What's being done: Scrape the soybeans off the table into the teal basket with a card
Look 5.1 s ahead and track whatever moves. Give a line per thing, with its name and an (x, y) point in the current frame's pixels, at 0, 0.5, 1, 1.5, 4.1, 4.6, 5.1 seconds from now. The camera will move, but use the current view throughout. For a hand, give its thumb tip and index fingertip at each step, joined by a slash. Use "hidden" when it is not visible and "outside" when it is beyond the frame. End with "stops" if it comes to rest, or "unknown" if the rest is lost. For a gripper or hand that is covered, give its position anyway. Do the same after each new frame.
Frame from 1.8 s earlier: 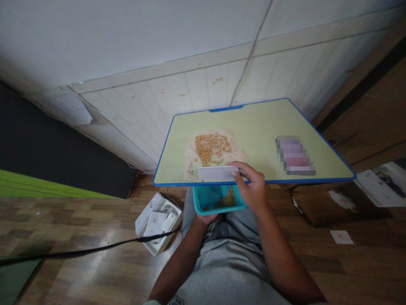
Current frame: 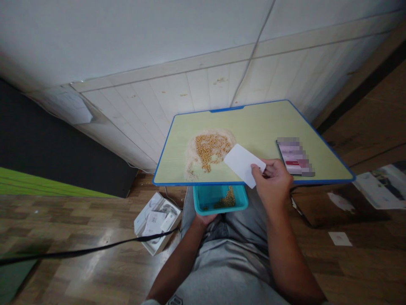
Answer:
white card: (245, 165) (249, 160) (246, 163) (248, 163) (224, 162) (224, 165) (221, 169)
right hand: (251, 165)/(258, 165) (256, 160)/(264, 160) (253, 163)/(256, 160) (253, 164)/(255, 161) (232, 162)/(230, 160) (231, 163)/(229, 162) (228, 166)/(226, 165)

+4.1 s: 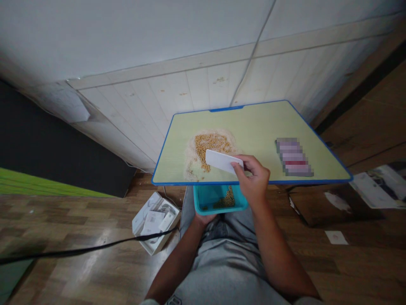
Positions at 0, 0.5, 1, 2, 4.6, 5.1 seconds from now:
white card: (224, 162) (223, 164) (221, 169) (214, 172) (207, 170) (224, 164)
right hand: (232, 162)/(229, 160) (231, 163)/(229, 161) (227, 166)/(226, 164) (221, 168)/(219, 166) (211, 169)/(213, 168) (230, 164)/(234, 164)

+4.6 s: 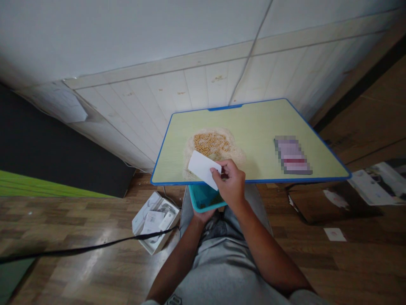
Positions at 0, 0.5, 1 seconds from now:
white card: (206, 169) (223, 163) (237, 153)
right hand: (210, 168)/(212, 167) (229, 163)/(233, 163) (242, 152)/(246, 152)

